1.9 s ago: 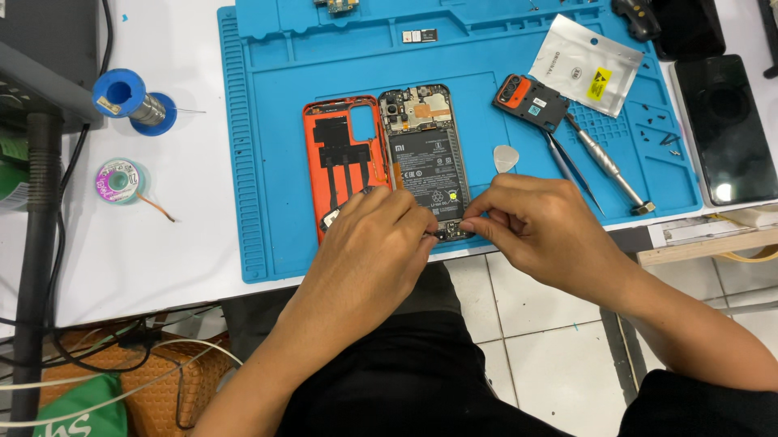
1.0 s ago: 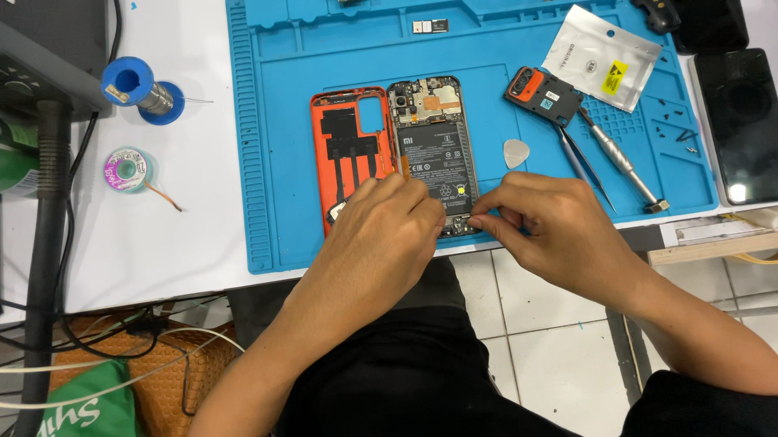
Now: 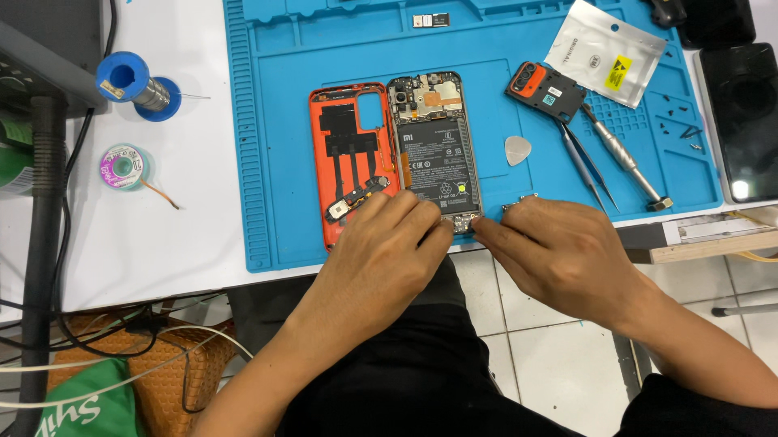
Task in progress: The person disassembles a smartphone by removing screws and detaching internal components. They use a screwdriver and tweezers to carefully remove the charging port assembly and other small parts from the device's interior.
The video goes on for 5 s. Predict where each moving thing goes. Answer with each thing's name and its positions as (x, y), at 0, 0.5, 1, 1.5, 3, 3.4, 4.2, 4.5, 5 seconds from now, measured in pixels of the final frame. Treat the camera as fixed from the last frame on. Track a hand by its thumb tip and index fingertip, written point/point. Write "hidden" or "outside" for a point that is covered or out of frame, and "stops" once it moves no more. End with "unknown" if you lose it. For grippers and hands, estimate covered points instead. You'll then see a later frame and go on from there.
opened smartphone with exposed battery: (435, 154) (435, 154) (435, 154) (435, 154) (435, 154) (435, 154) (440, 158) (441, 157) (421, 138)
left hand: (433, 224)/(438, 232) (433, 221)/(439, 229) (431, 220)/(438, 231) (431, 220)/(434, 237) (432, 219)/(434, 228) (442, 222)/(434, 228) (418, 106)/(407, 91) (446, 81)/(417, 84) (431, 101)/(415, 58)
right hand: (485, 230)/(478, 222) (485, 239)/(473, 218) (472, 235)/(473, 214) (476, 232)/(471, 217) (494, 235)/(494, 216) (484, 237)/(477, 219) (445, 245)/(482, 194) (450, 240)/(488, 196) (461, 235)/(490, 185)

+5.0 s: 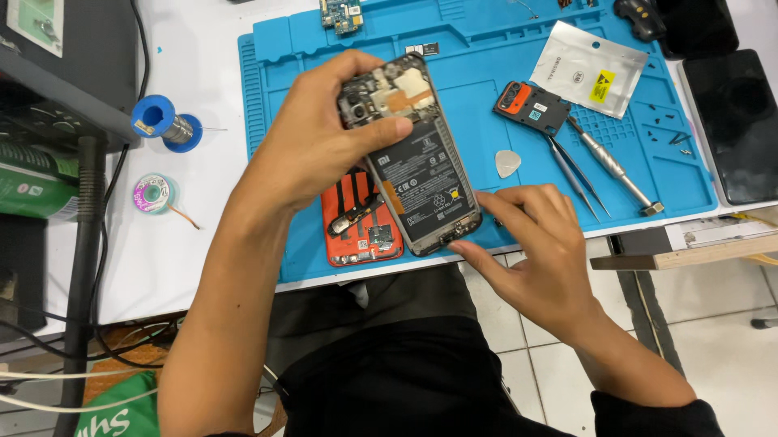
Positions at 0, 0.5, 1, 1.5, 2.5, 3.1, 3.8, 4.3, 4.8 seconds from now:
opened smartphone with exposed battery: (411, 157) (383, 215) (434, 274) (448, 311) (444, 324) (440, 326) (443, 321) (441, 317) (443, 301)
left hand: (413, 123)/(398, 88) (310, 232)/(295, 199) (399, 307)/(402, 286) (416, 271)/(427, 249) (429, 273)/(427, 267) (420, 270)/(415, 277) (426, 276)/(422, 274) (417, 270)/(416, 270) (442, 268)/(419, 250)
right hand: (453, 244)/(477, 196) (477, 234)/(456, 189) (495, 219)/(478, 189) (472, 251)/(456, 245) (471, 271)/(449, 252) (463, 277)/(443, 253) (459, 270)/(449, 264) (454, 271)/(446, 262) (461, 273)/(456, 256)

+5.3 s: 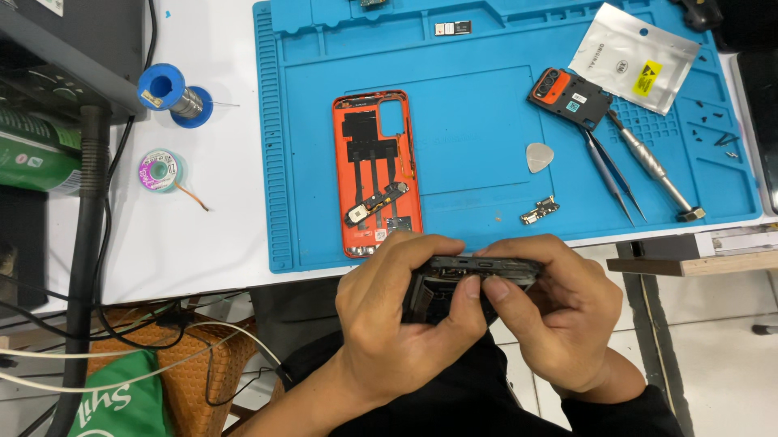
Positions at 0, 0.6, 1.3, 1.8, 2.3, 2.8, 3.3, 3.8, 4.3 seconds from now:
opened smartphone with exposed battery: (468, 297) (478, 306) (476, 306) (476, 309) (475, 308) (478, 308) (479, 310) (479, 317) (464, 313)
left hand: (472, 272)/(452, 248) (456, 272)/(475, 266) (468, 272)/(461, 271) (472, 283)/(432, 264) (472, 287)/(465, 261) (467, 283)/(464, 264) (471, 284)/(466, 264) (461, 278)/(470, 251) (420, 256)/(449, 242)
right hand: (490, 280)/(488, 258) (494, 271)/(491, 250) (496, 278)/(493, 255) (502, 289)/(498, 262) (501, 290)/(498, 263) (498, 290)/(495, 265) (500, 288)/(497, 263) (497, 278)/(493, 261) (487, 256)/(481, 242)

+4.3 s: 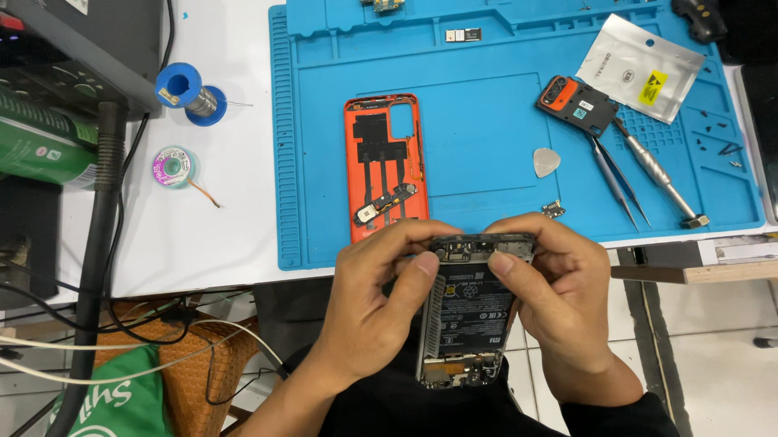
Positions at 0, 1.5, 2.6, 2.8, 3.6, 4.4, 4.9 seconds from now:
opened smartphone with exposed battery: (472, 311) (470, 321) (347, 245) (337, 239) (326, 250) (353, 253) (403, 259)
black loudspeaker cover module: (385, 204) (385, 204) (385, 204) (385, 204) (380, 208) (475, 165) (548, 154)
left hand: (430, 253)/(458, 241) (433, 282)/(419, 296) (309, 208)/(312, 186) (299, 203)/(299, 185) (293, 208)/(294, 186) (329, 209)/(322, 167) (388, 219)/(380, 177)
right hand: (494, 256)/(488, 242) (485, 283)/(481, 264) (579, 176)/(575, 164) (563, 206)/(558, 199) (393, 199)/(386, 196) (474, 171)/(500, 177) (528, 151)/(540, 148)

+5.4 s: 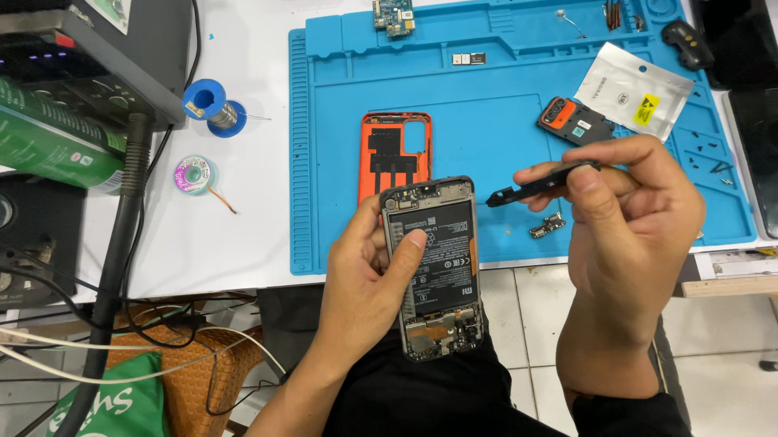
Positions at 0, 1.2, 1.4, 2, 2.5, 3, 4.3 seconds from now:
opened smartphone with exposed battery: (433, 268) (433, 288) (430, 291) (410, 287) (389, 283) (341, 271) (332, 263)
black loudspeaker cover module: (542, 183) (438, 223) (430, 227) (410, 215) (380, 203) (314, 196) (302, 192)
silver precision screwdriver: (625, 182) (625, 182) (625, 182) (625, 182) (679, 168) (442, 233) (422, 237)
left hand: (423, 234)/(420, 198) (421, 233)/(426, 244) (410, 238)/(412, 257) (390, 220)/(390, 247) (359, 209)/(364, 183) (298, 204)/(326, 197) (292, 207)/(316, 205)
right hand: (578, 166)/(572, 161) (468, 225)/(495, 196) (494, 219)/(496, 184) (562, 182)/(553, 168) (657, 171)/(682, 177) (465, 236)/(447, 212) (441, 239)/(427, 215)

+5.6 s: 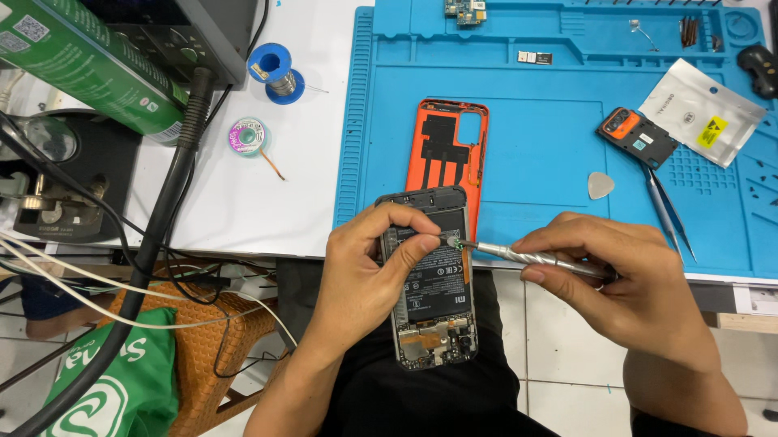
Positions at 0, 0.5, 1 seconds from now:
black loudspeaker cover module: (421, 202) (421, 202) (429, 218)
silver precision screwdriver: (535, 259) (553, 247) (522, 263)
left hand: (435, 234)/(432, 234) (439, 242)/(443, 220) (436, 249)/(459, 240)
right hand: (525, 275)/(520, 252) (556, 266)/(578, 249) (563, 268)/(539, 277)

